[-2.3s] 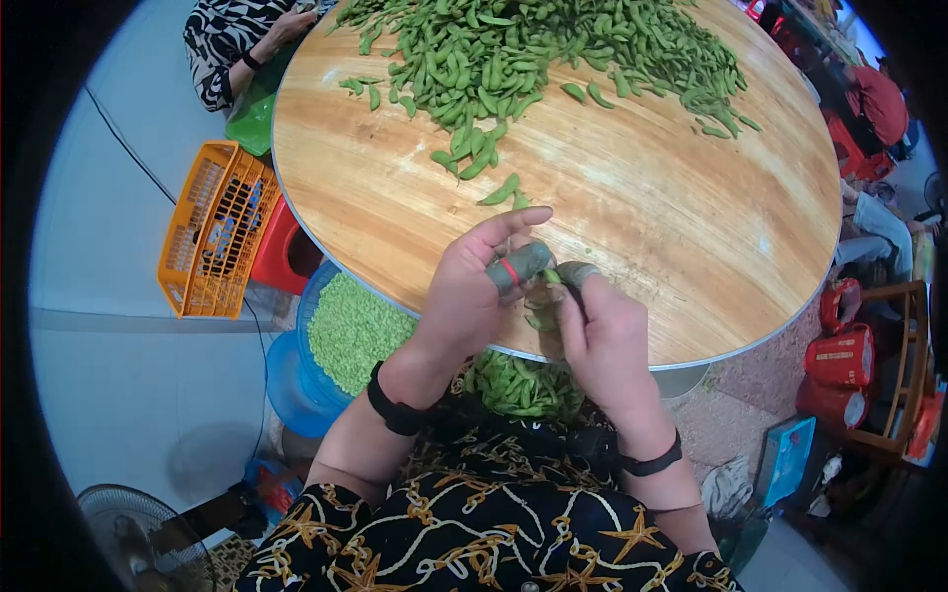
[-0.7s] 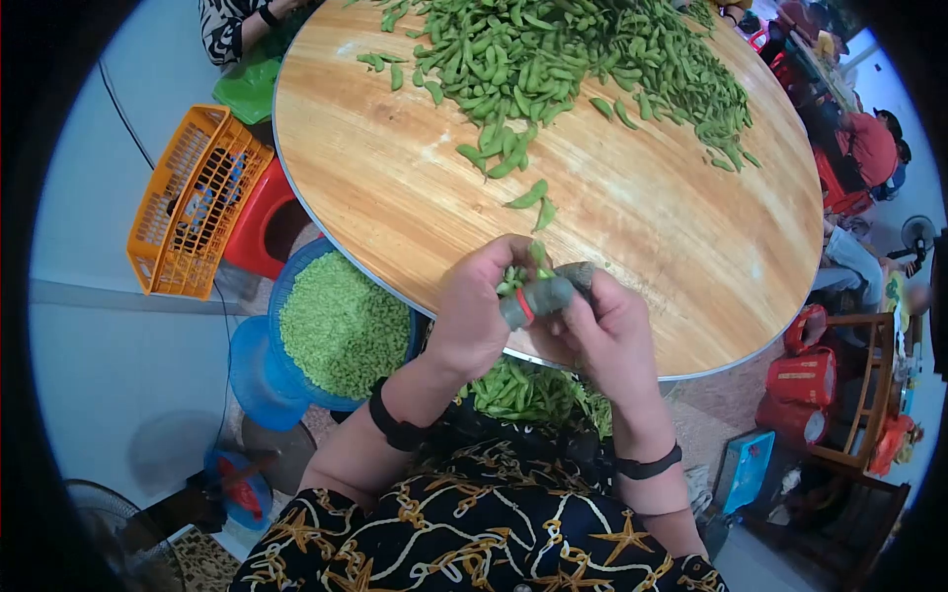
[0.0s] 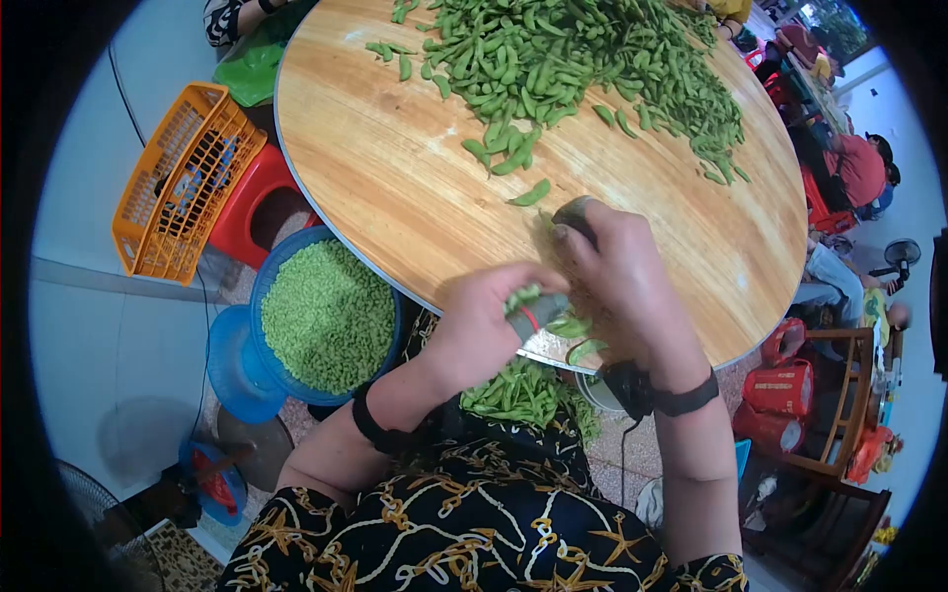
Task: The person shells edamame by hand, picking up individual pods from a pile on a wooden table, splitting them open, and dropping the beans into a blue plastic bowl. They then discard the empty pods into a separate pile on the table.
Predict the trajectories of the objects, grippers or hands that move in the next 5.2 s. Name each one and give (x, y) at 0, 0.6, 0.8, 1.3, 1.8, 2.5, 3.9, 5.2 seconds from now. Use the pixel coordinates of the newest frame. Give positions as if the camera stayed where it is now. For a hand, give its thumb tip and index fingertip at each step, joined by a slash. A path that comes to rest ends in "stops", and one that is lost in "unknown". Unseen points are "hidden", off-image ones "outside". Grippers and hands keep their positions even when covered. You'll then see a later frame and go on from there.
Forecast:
green edamame pod: (550, 223) (564, 280) (568, 284) (570, 266) (542, 277) hidden hidden hidden
green edamame pod: (532, 194) (532, 194) (532, 194) (532, 194) (532, 194) (551, 263) (565, 283) hidden
handful of shelled beans: (521, 296) (519, 285) (518, 281) (533, 277) hidden hidden (541, 291) hidden
left hand: (550, 311)/(566, 293) (544, 277)/(550, 263) (560, 280)/(563, 267) (574, 287)/(569, 260) (527, 271)/(542, 255) (538, 268)/(539, 243) (564, 292)/(564, 248) (307, 226)/(294, 201)
right hand: (570, 233)/(579, 226) (592, 292)/(573, 324) (595, 296)/(582, 328) (589, 290)/(581, 298) (581, 255)/(578, 256) (567, 271)/(561, 288) (584, 273)/(583, 271) (621, 250)/(618, 235)

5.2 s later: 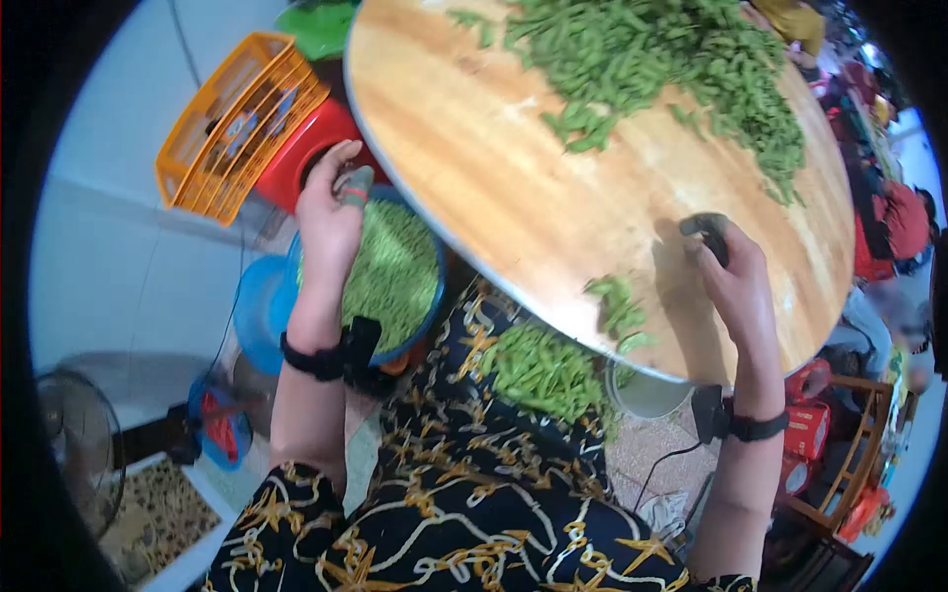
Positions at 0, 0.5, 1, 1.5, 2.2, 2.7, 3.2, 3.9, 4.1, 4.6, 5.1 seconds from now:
bunch of edamame pods: (600, 86) (607, 78) (647, 150) (650, 184) (641, 174) stops
small heap of empty pod shells: (618, 311) (618, 311) (618, 311) (618, 311) (665, 272) hidden hidden hidden hidden hidden hidden
green edamame pod: hidden hidden hidden hidden hidden (652, 292) (631, 269) (646, 287) (641, 290) (665, 360) (659, 333)
left hand: (367, 173)/(357, 147) (554, 41)/(526, 11) (661, 120)/(642, 80) (644, 172)/(663, 127) (645, 328)/(689, 303) (647, 278)/(648, 265) (622, 278)/(609, 275) (658, 305)/(668, 287) (636, 308)/(654, 276) (629, 361)/(690, 325) (617, 328)/(647, 309)
right hand: (687, 247)/(684, 232) (747, 102)/(761, 94) (695, 116)/(702, 91) (736, 182)/(738, 141) (688, 288)/(702, 294) (661, 302)/(639, 307) (652, 310)/(629, 324) (660, 315)/(651, 321) (665, 318)/(656, 318) (674, 313)/(671, 297) (687, 313)/(689, 303)

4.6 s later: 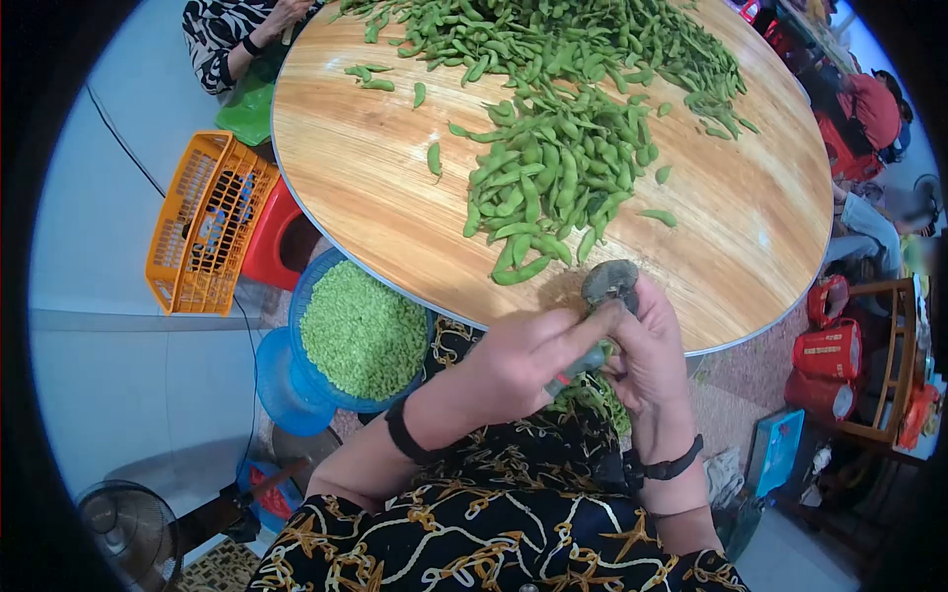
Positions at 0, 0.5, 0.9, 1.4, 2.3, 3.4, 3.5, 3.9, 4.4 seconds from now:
green edamame pod: (604, 349) (598, 322) hidden hidden hidden hidden hidden hidden hidden
green edamame pod: (659, 216) (659, 216) (665, 213) (587, 306) (555, 303) hidden hidden hidden hidden
green edamame pod: (554, 247) (554, 247) (554, 247) (554, 247) (554, 247) (579, 303) (579, 308) (578, 297) (585, 309)
handful of shelled beans: hidden (563, 304) (567, 311) (551, 309) (520, 304) (533, 282) (533, 291) (549, 305) (536, 282)
left hand: (574, 357)/(616, 310) (559, 327)/(580, 302) (582, 333)/(609, 307) (569, 328)/(578, 297) (554, 327)/(554, 306) (573, 292)/(573, 280) (576, 295)/(576, 285) (596, 322)/(596, 308) (564, 280)/(569, 238)
right hand: (602, 301)/(596, 285) (618, 296)/(620, 284) (675, 228)/(684, 219) (612, 315)/(593, 337) (576, 315)/(566, 335) (614, 311)/(593, 342) (608, 314)/(595, 345) (591, 320)/(579, 336) (591, 268)/(585, 264)

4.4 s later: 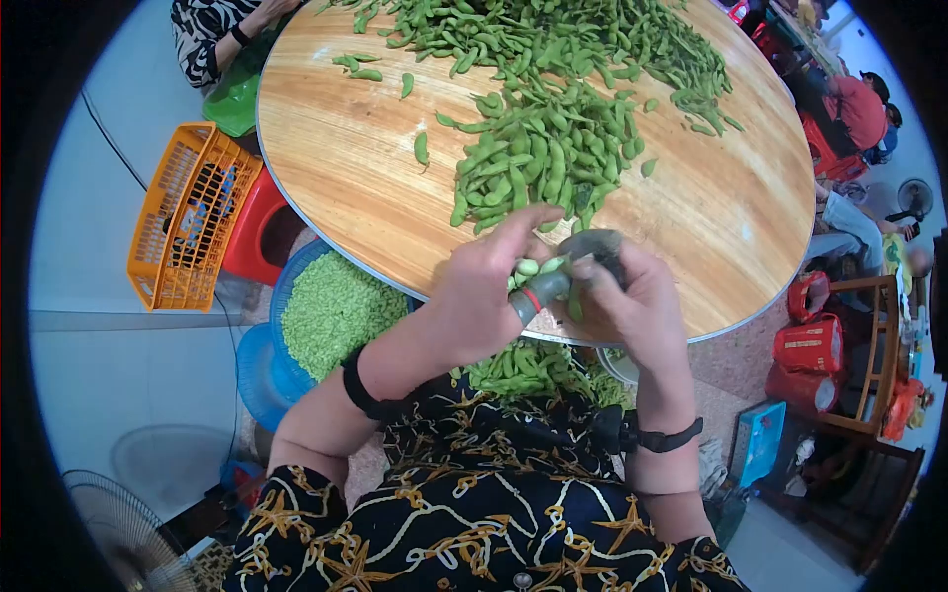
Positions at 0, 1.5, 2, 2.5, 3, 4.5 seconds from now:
green edamame pod: hidden (578, 231) (555, 271) (539, 246) (567, 254) hidden
handful of shelled beans: (526, 269) (509, 249) (503, 256) (517, 258) (526, 279) hidden
left hand: (554, 268)/(559, 226) (545, 266)/(549, 240) (539, 261)/(536, 243) (561, 271)/(555, 240) (548, 274)/(566, 229) (508, 277)/(516, 268)
right hand: (581, 256)/(574, 252) (594, 239)/(595, 225) (574, 272)/(564, 304) (575, 271)/(567, 285) (569, 265)/(567, 269) (584, 336)/(576, 306)

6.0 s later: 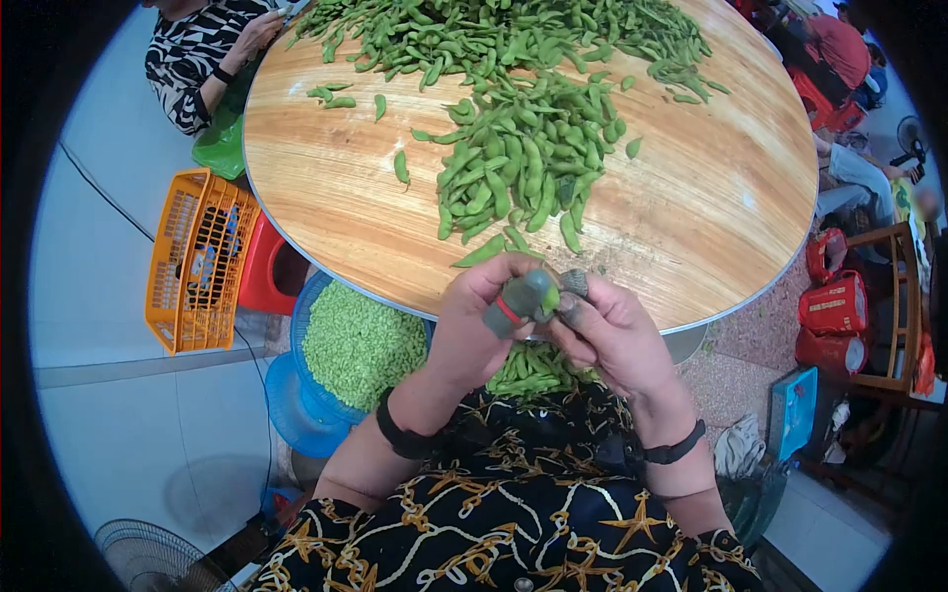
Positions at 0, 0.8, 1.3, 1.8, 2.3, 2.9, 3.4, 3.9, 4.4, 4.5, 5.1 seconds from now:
green edamame pod: (570, 232) (570, 232) (584, 237) (573, 273) (568, 295) (568, 274) (595, 307) hidden hidden hidden hidden
green edamame pod: hidden hidden hidden (579, 215) (579, 215) (579, 215) (579, 215) (582, 211) (570, 276) (567, 277) (556, 277)
handful of shelled beans: hidden (507, 279) (515, 278) (523, 277) (529, 289) (531, 283) (517, 282) (503, 280) (513, 274) (514, 276) (521, 288)
left hand: (544, 314)/(548, 277) (536, 285)/(547, 262) (566, 322)/(580, 292) (558, 281)/(567, 264) (560, 302)/(561, 292) (567, 295)/(571, 263) (568, 327)/(589, 298) (546, 274)/(547, 256) (548, 277)/(554, 253) (546, 278)/(548, 255) (557, 309)/(561, 289)
right hand: (561, 305)/(553, 317) (554, 287)/(573, 292) (601, 251)/(613, 256) (611, 273)/(584, 296) (592, 299)/(583, 320) (598, 283)/(590, 295) (606, 286)/(594, 293) (590, 231)/(611, 228) (602, 268)/(574, 292) (596, 287)/(573, 315) (574, 295)/(561, 321)

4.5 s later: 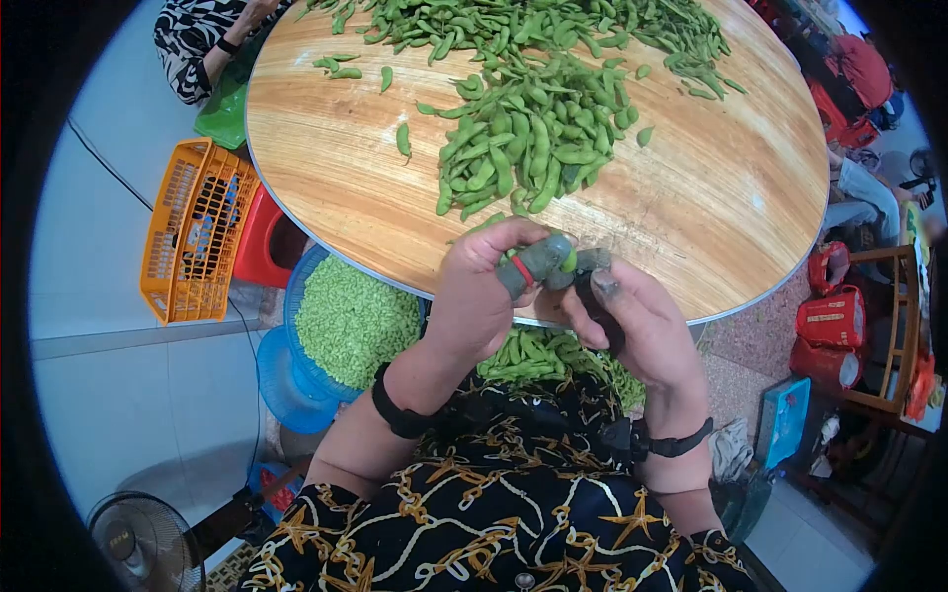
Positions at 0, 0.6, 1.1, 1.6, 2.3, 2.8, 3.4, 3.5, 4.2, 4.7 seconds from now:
green edamame pod: hidden hidden hidden (554, 234) (563, 299) (560, 224) (568, 225) (590, 220) hidden hidden
handful of shelled beans: (513, 256) (519, 269) (511, 265) (504, 261) (515, 247) (523, 238) (527, 228) (515, 231) (508, 264) (507, 273)
left hand: (546, 261)/(550, 237) (556, 293)/(561, 273) (508, 292)/(529, 263) (545, 260)/(552, 235) (559, 299)/(572, 283) (560, 242)/(553, 220) (557, 236)/(562, 217) (549, 236)/(554, 218) (545, 263)/(548, 257) (543, 286)/(548, 269)
right hand: (598, 274)/(572, 301) (574, 281)/(559, 307) (570, 246)/(582, 225) (579, 244)/(580, 240) (581, 289)/(571, 311) (585, 239)/(574, 254) (587, 232)/(594, 226) (606, 224)/(615, 221) (561, 269)/(572, 268) (598, 252)/(600, 251)

